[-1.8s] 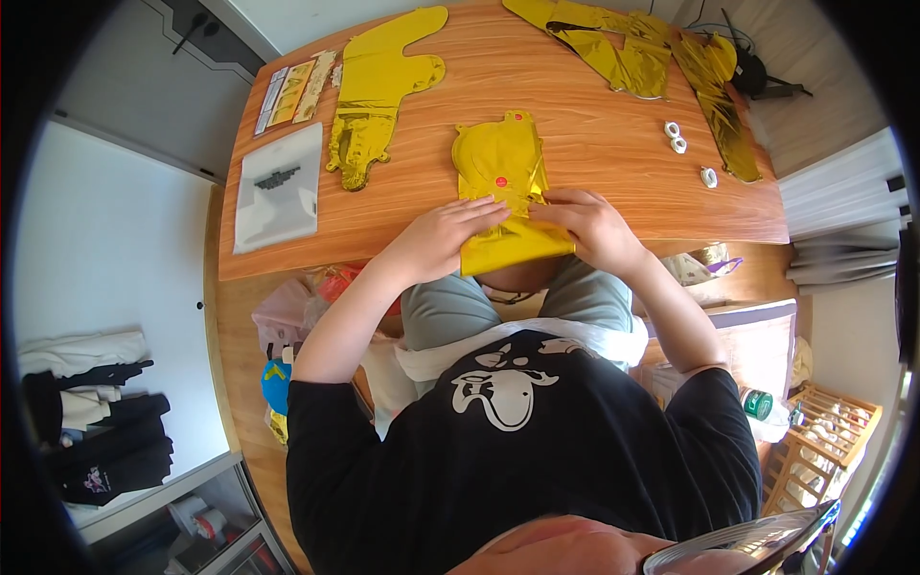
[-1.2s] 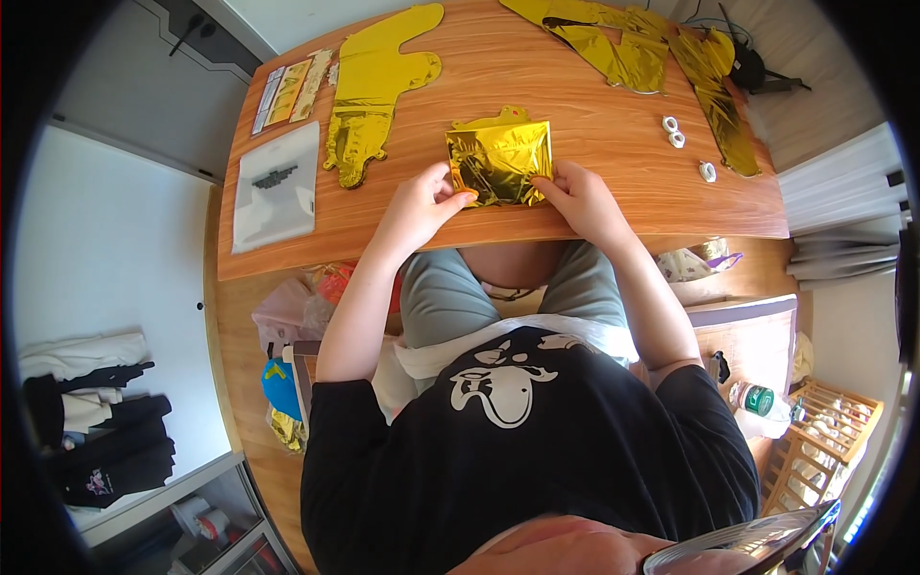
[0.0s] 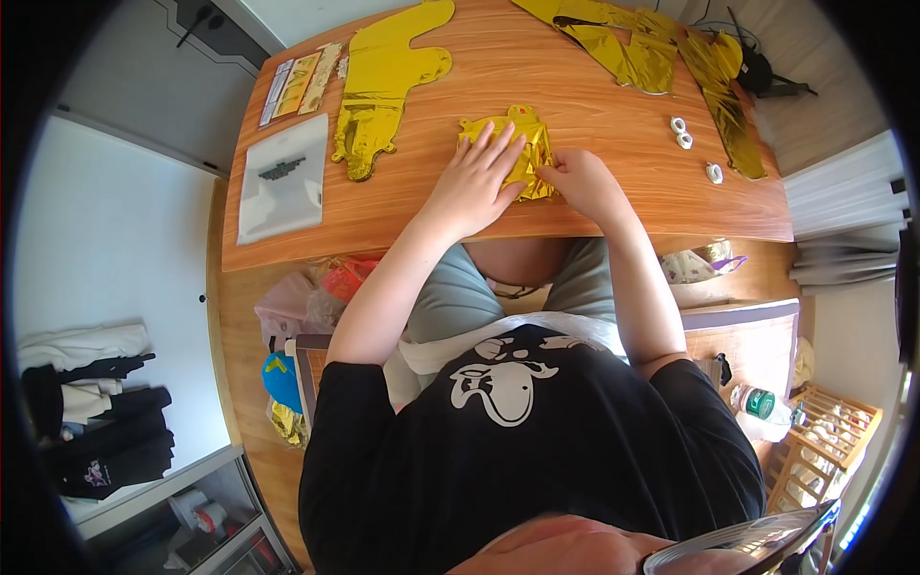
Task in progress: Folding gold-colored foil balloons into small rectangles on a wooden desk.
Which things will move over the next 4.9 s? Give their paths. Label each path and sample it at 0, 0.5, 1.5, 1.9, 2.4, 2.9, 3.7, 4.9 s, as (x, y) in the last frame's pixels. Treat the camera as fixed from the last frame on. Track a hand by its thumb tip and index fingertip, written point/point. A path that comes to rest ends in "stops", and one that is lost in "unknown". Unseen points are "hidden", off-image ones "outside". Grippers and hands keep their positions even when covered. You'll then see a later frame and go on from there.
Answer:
left hand: (521, 184)/(520, 138) (526, 191)/(522, 143) (528, 193)/(522, 143) (529, 195)/(523, 146) (526, 193)/(521, 145) (519, 188)/(511, 139) (470, 212)/(483, 127) (534, 192)/(539, 141)
right hand: (540, 171)/(551, 175) (559, 189)/(567, 159) (579, 209)/(574, 192) (583, 219)/(567, 197) (570, 210)/(558, 185) (549, 197)/(539, 130) (556, 205)/(538, 129) (555, 199)/(537, 114)

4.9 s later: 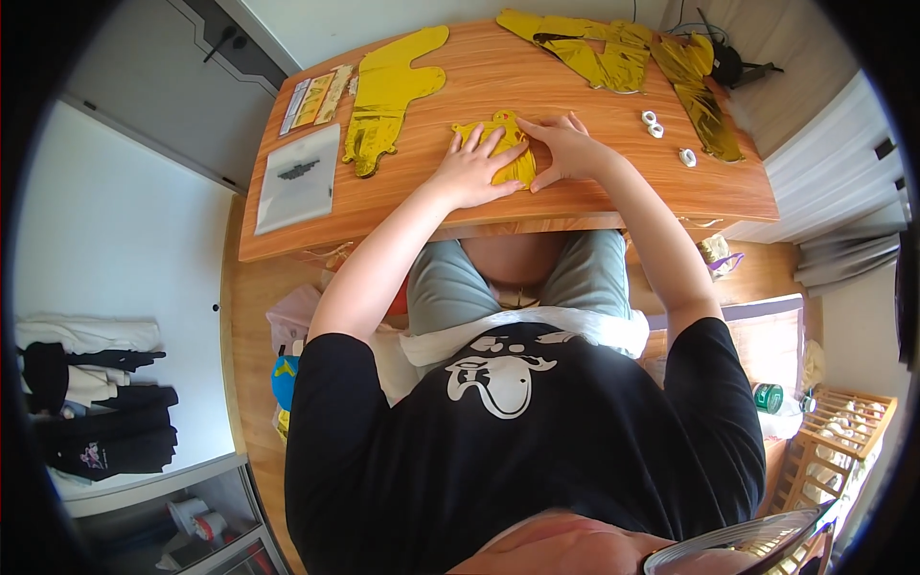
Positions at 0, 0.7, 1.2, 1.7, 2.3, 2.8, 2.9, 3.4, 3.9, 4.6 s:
gold foil balloon: (497, 154) (493, 202) (509, 184) (521, 190) stops
left hand: (519, 188)/(521, 143) (494, 244)/(507, 210) (498, 146)/(498, 129) (520, 167)/(526, 136) (519, 164)/(526, 137) (523, 169)/(529, 136) (523, 170)/(529, 137) (522, 171)/(527, 138) (520, 166)/(527, 137) (528, 162)/(539, 138)
right hand: (537, 192)/(518, 119) (537, 250)/(525, 178) (548, 189)/(549, 167) (549, 183)/(555, 148) (563, 166)/(548, 154) (552, 165)/(544, 155) (549, 163)/(542, 155) (550, 166)/(540, 160) (558, 170)/(548, 160) (564, 179)/(547, 166)

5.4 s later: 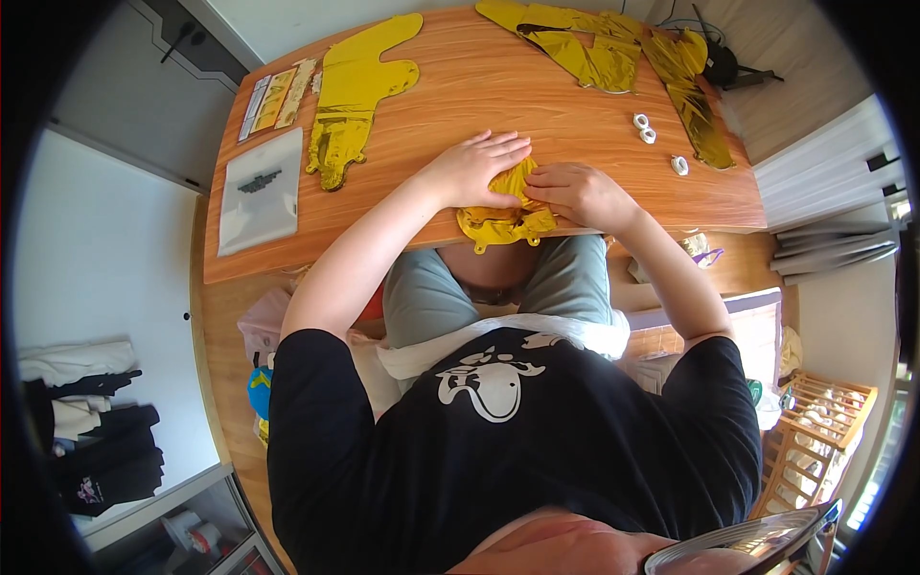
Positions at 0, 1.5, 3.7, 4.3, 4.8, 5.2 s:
gold foil balloon: (506, 203) (502, 202) (504, 197) (499, 197) (500, 185) (498, 185)
left hand: (516, 202)/(527, 147) (499, 167)/(524, 148) (493, 187)/(506, 157) (466, 221)/(474, 150) (458, 223)/(477, 147) (457, 218)/(477, 146)
right hand: (552, 209)/(533, 190) (517, 188)/(514, 168) (516, 188)/(517, 185) (503, 172)/(512, 171) (505, 159)/(512, 159) (505, 161)/(511, 159)

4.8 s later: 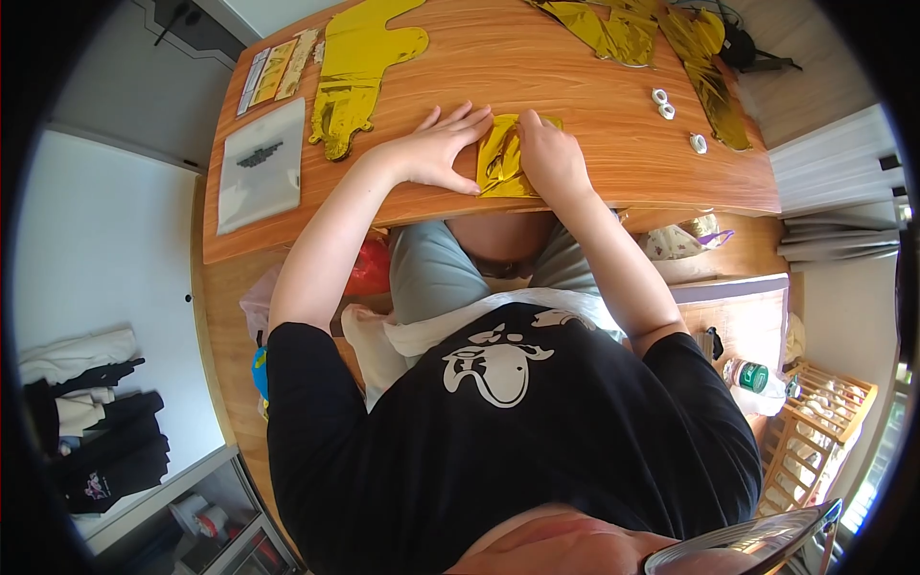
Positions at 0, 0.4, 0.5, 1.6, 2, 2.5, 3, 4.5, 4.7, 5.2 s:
left hand: (470, 194)/(490, 115) (469, 189)/(491, 114) (487, 193)/(504, 131) (495, 157)/(511, 139) (519, 162)/(535, 130) (512, 158)/(533, 129) (515, 138)/(529, 106) (521, 143)/(533, 111) (520, 155)/(534, 113) (515, 157)/(534, 112)
right hand: (520, 128)/(528, 128) (520, 131)/(527, 128) (526, 136)/(529, 130) (488, 215)/(512, 162) (527, 175)/(525, 158) (535, 157)/(527, 144) (548, 139)/(559, 107) (568, 149)/(571, 129) (569, 149)/(573, 131) (569, 150)/(578, 139)

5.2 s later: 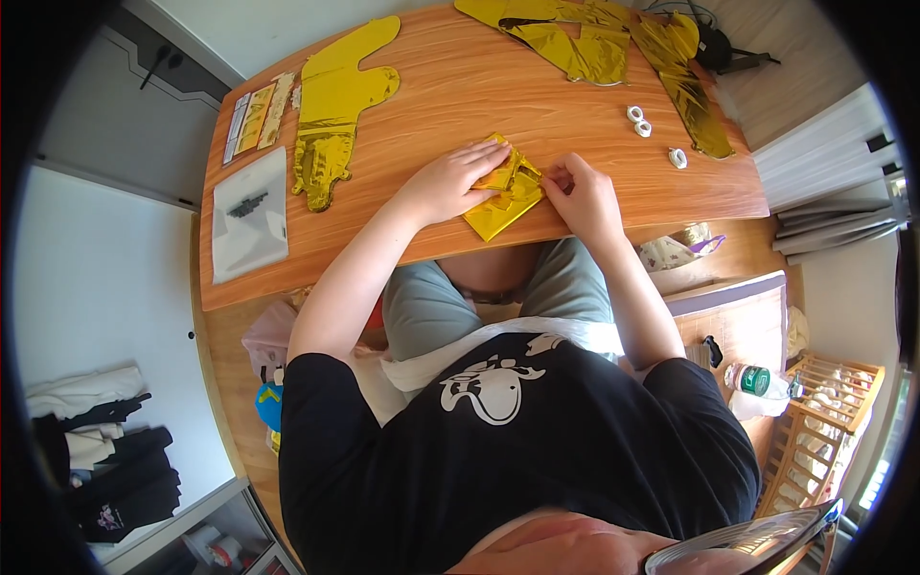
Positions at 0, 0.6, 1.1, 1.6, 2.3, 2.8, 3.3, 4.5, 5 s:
gold foil balloon: (502, 187) (502, 188) (502, 188) (500, 188) (499, 189) (498, 188) (499, 187) (499, 222) (503, 212)
right hand: (546, 182)/(554, 169) (553, 185)/(550, 175) (554, 189)/(545, 176) (543, 218)/(536, 188) (520, 238)/(530, 189) (509, 237)/(520, 189) (522, 244)/(531, 192) (542, 223)/(530, 206) (536, 222)/(526, 210)

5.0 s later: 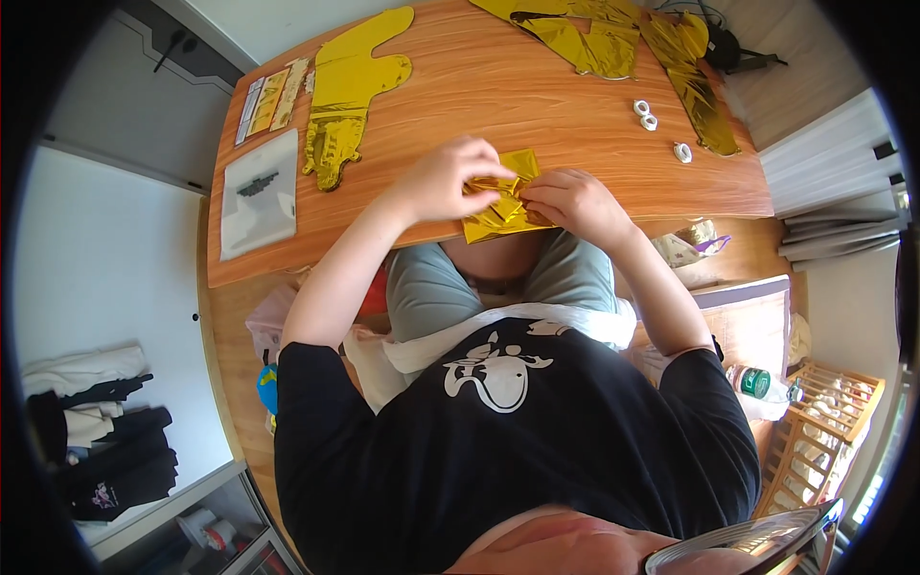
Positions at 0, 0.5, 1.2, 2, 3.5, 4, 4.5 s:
gold foil balloon: (506, 197) (504, 197) (491, 194) (493, 193) (499, 187) (498, 191) (487, 190)
left hand: (492, 191)/(510, 171) (491, 204)/(498, 187) (455, 204)/(448, 188) (436, 204)/(436, 192) (474, 166)/(469, 140) (470, 184)/(467, 144) (448, 183)/(427, 145)
right hand: (538, 208)/(529, 196) (519, 201)/(513, 181) (512, 199)/(507, 180) (518, 220)/(509, 181) (518, 159)/(533, 162) (513, 187)/(512, 173) (499, 204)/(499, 187)

